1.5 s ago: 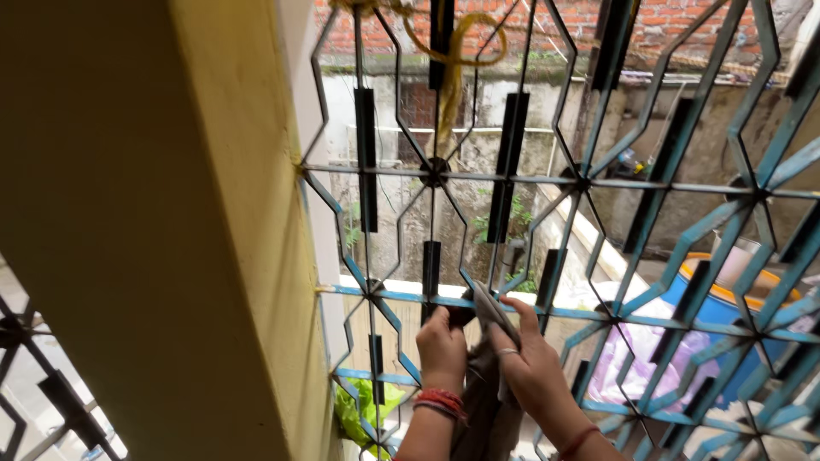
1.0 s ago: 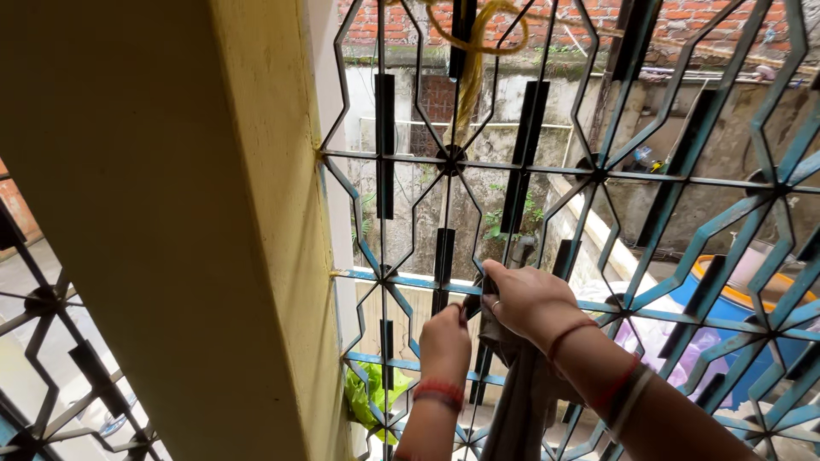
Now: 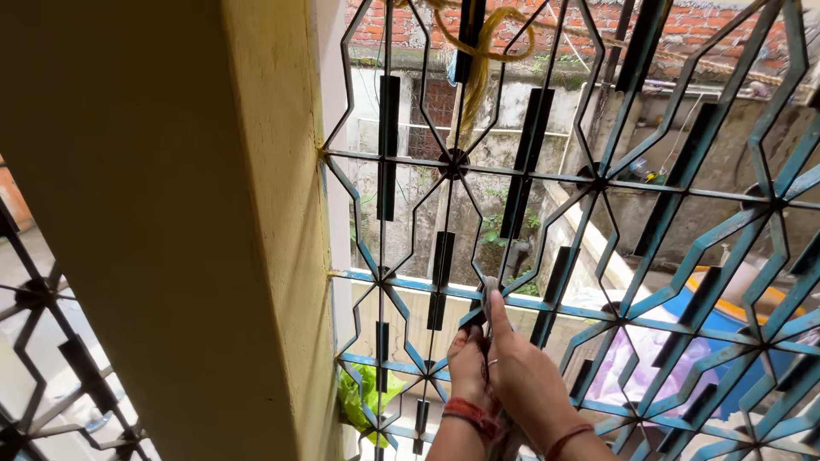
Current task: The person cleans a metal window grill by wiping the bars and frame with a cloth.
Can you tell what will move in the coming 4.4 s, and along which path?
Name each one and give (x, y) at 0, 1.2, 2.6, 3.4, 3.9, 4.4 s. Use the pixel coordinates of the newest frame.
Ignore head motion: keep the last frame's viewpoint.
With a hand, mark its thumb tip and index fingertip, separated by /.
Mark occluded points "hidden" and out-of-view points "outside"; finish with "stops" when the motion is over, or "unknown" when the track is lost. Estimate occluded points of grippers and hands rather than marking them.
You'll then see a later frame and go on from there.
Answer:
grey-brown cleaning cloth: (492, 346) (483, 417) (555, 322) (612, 150) (574, 184) (669, 211)
left hand: (477, 323)/(484, 322) (477, 347)/(488, 353) (550, 333)/(537, 291) (618, 175)/(609, 124) (622, 206)/(627, 155) (640, 153)/(655, 98)
right hand: (498, 353)/(498, 287) (477, 459)/(478, 413) (590, 313)/(584, 294) (645, 177)/(644, 121) (664, 155)/(642, 126) (755, 224)/(753, 203)

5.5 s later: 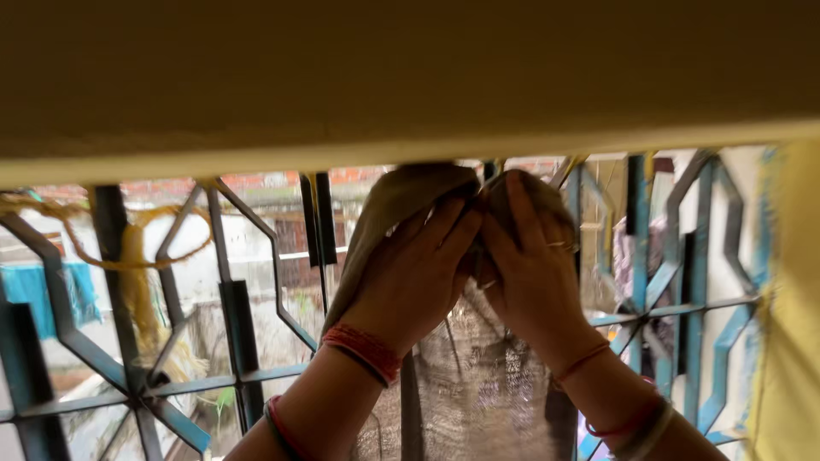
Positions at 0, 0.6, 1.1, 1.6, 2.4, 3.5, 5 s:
grey-brown cleaning cloth: (459, 314) (474, 439) (521, 291) (547, 374) (615, 303) (588, 294) (458, 378)
left hand: (469, 266)/(475, 211) (493, 403)/(500, 396) (528, 243)/(543, 202) (535, 357)/(553, 327) (618, 272)/(630, 228) (608, 278)/(617, 214) (449, 394)/(444, 349)
right hand: (478, 252)/(486, 198) (561, 458)/(510, 402) (552, 220)/(559, 152) (576, 374)/(583, 337) (651, 235)/(666, 178) (654, 219)/(676, 188) (491, 350)/(522, 297)

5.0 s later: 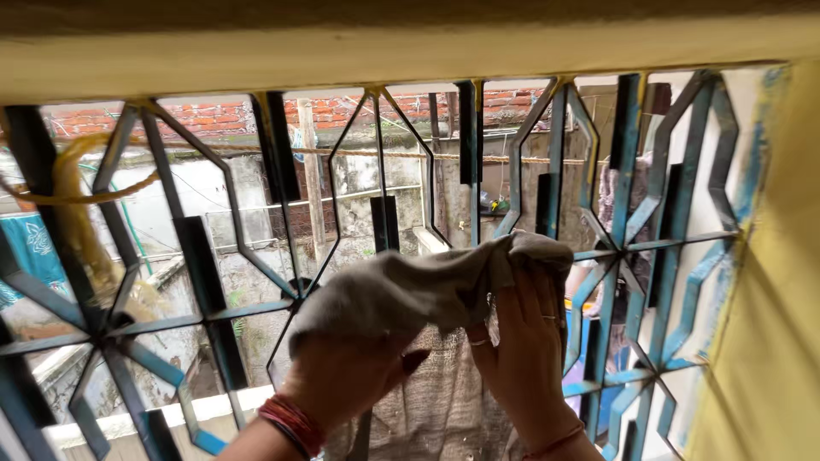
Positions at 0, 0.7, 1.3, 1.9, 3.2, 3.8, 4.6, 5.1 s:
grey-brown cleaning cloth: (436, 339) (450, 361) (458, 338) (394, 387) (326, 320) (342, 407) (403, 414) (295, 438)
left hand: (426, 356)/(422, 310) (375, 374)/(381, 319) (345, 370)/(356, 334) (326, 393)/(331, 345) (324, 247)/(312, 174) (317, 375)/(326, 330) (362, 309)/(354, 305) (250, 385)/(215, 326)
right hand: (470, 311)/(504, 255) (523, 286)/(524, 256) (559, 270)/(548, 250) (491, 353)/(474, 328) (363, 249)/(349, 181) (406, 373)/(385, 335) (436, 322)/(412, 291) (341, 378)/(292, 303)

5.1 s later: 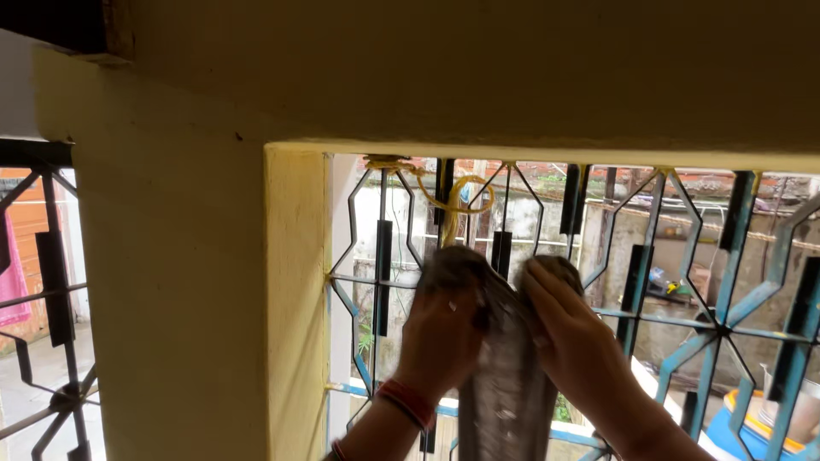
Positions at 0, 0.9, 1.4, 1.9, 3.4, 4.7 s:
grey-brown cleaning cloth: (506, 346) (415, 381) (379, 303) (359, 352) (386, 389) (358, 413)
left hand: (484, 313)/(476, 277) (394, 382)/(383, 339) (380, 219)/(365, 183) (360, 275)/(343, 248) (374, 283)/(361, 268) (349, 342)/(342, 298)
right hand: (537, 325)/(525, 272) (462, 396)/(443, 342) (395, 266)/(371, 214) (369, 305)/(358, 267) (393, 297)/(400, 294) (374, 356)/(370, 330)

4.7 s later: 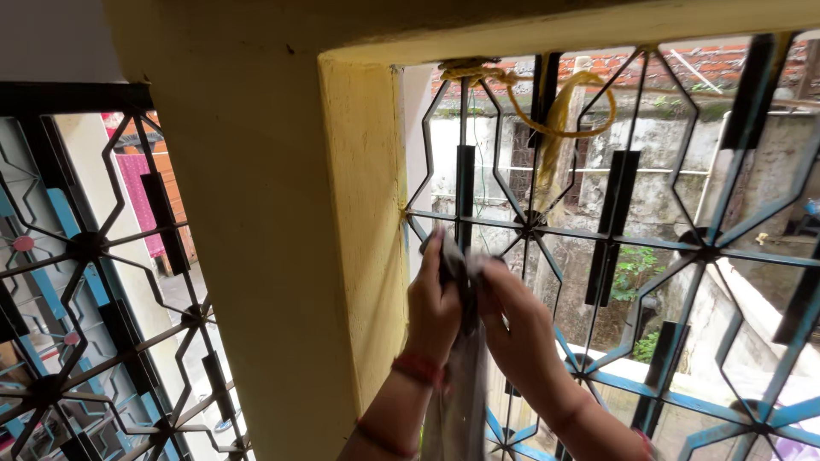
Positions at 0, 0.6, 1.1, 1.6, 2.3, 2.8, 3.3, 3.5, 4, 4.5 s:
grey-brown cleaning cloth: (461, 352) (460, 374) (465, 289) (481, 411) (540, 349) (525, 395) (599, 394) (617, 374) (602, 400) (659, 425)
left hand: (446, 279)/(437, 233) (452, 330)/(456, 306) (459, 275)/(423, 238) (444, 353)/(446, 328) (533, 332)/(509, 289) (499, 349)/(499, 312) (552, 375)/(544, 322) (627, 356)/(619, 302) (585, 388)/(580, 332) (625, 399)/(631, 354)
right hand: (477, 295)/(472, 267) (459, 325)/(453, 310) (466, 341)/(447, 279) (525, 410)/(510, 378) (559, 346)/(553, 300) (558, 352)/(543, 301) (663, 375)/(662, 328) (639, 355)/(620, 301) (606, 424)/(608, 377) (691, 407)/(695, 370)

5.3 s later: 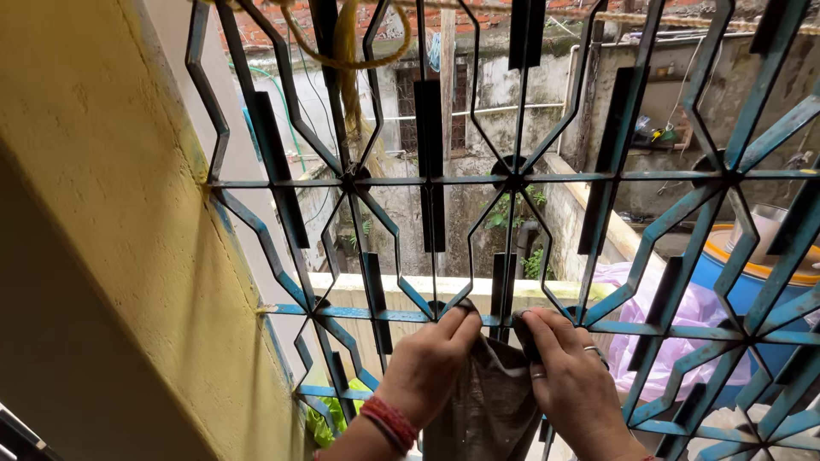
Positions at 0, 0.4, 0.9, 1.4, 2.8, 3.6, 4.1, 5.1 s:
grey-brown cleaning cloth: (493, 397) (494, 404) (496, 403) (506, 409) (457, 418) (463, 397) (474, 378) (492, 385)
left hand: (468, 343)/(477, 324) (473, 343)/(483, 311) (472, 354)/(479, 321) (473, 364)/(475, 326) (387, 362)/(396, 339) (427, 373)/(429, 332) (458, 331)/(453, 299) (449, 336)/(452, 310)
right hand: (536, 364)/(529, 308) (524, 347)/(508, 304) (516, 357)/(498, 318) (535, 353)/(522, 315) (519, 365)/(532, 328) (503, 343)/(510, 317) (514, 329)/(508, 315) (543, 332)/(541, 315)

